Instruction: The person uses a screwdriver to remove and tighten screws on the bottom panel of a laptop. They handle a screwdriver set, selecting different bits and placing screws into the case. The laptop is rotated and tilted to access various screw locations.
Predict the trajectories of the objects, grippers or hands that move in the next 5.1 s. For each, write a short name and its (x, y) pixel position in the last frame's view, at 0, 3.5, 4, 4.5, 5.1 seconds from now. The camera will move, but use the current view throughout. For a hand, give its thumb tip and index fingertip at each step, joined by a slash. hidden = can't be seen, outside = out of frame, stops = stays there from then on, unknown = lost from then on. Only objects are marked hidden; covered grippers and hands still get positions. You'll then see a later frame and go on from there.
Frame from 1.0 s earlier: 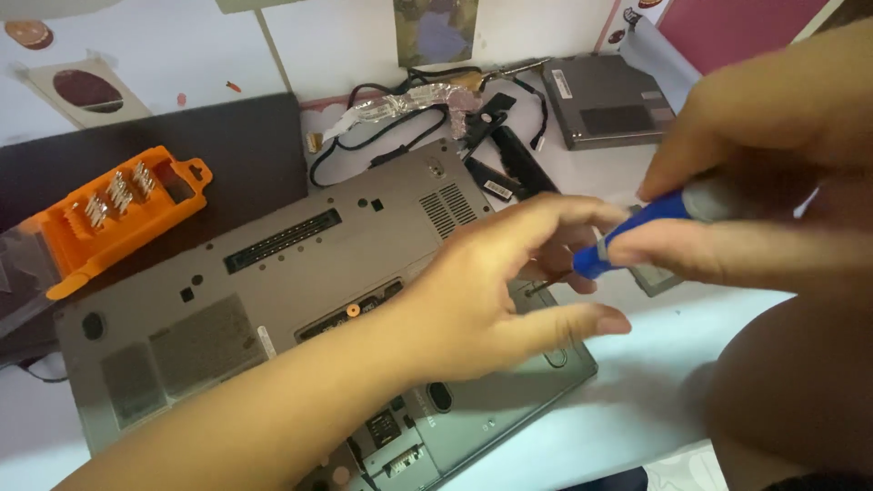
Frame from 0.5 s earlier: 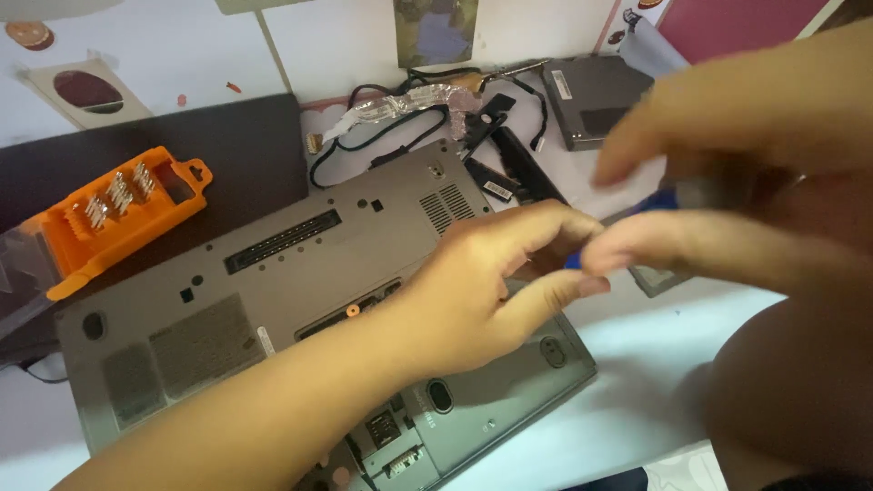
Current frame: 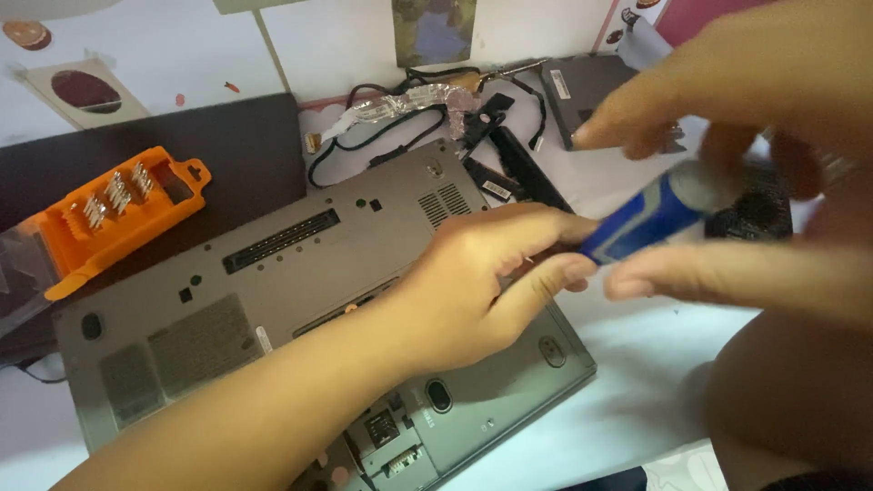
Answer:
blue-handled screwdriver: (621, 236) hidden (351, 292) (402, 275) (400, 298)
tiny screw: hidden hidden hidden (101, 346) (127, 360)
left hand: (581, 264)/(604, 251) (162, 264)/(177, 254) outside (79, 353)/(82, 292) (108, 366)/(106, 312)

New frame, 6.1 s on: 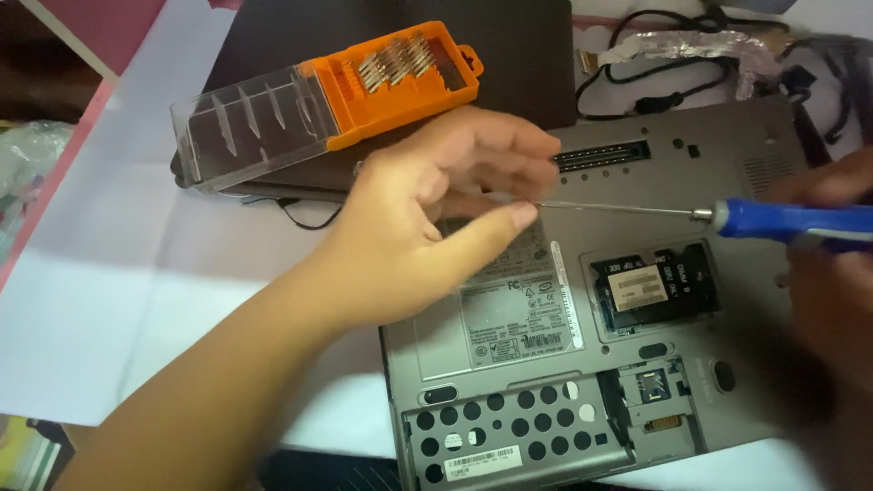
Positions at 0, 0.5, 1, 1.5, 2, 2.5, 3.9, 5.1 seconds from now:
blue-handled screwdriver: (747, 218) (775, 176) (835, 122) outside outside outside hidden outside
silver-gray Dell laptop: (614, 293) (614, 293) (613, 295) (615, 295) (642, 295) (665, 280) (594, 284) (615, 293)
left hand: (522, 211)/(547, 153) (374, 120)/(364, 166) (447, 213)/(381, 157) (432, 171)/(378, 131) (429, 153)/(396, 92) (297, 127)/outside (261, 268)/(267, 108) (266, 296)/(275, 111)
right hand: (789, 207)/(809, 227) (869, 207)/outside (809, 133)/(831, 128) outside outside outside unknown

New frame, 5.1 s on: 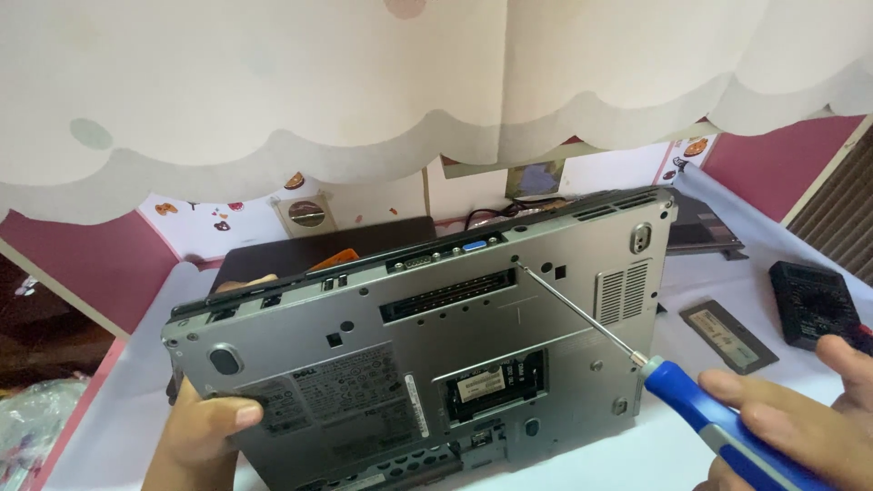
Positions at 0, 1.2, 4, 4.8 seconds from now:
blue-handled screwdriver: (675, 389) hidden (849, 465) (794, 435)
silver-gray Dell laptop: (443, 361) (438, 360) (378, 332) (398, 331)
left hand: (259, 397)/(265, 308) (263, 394)/(269, 319) (205, 349)/(212, 293) (254, 346)/(259, 297)

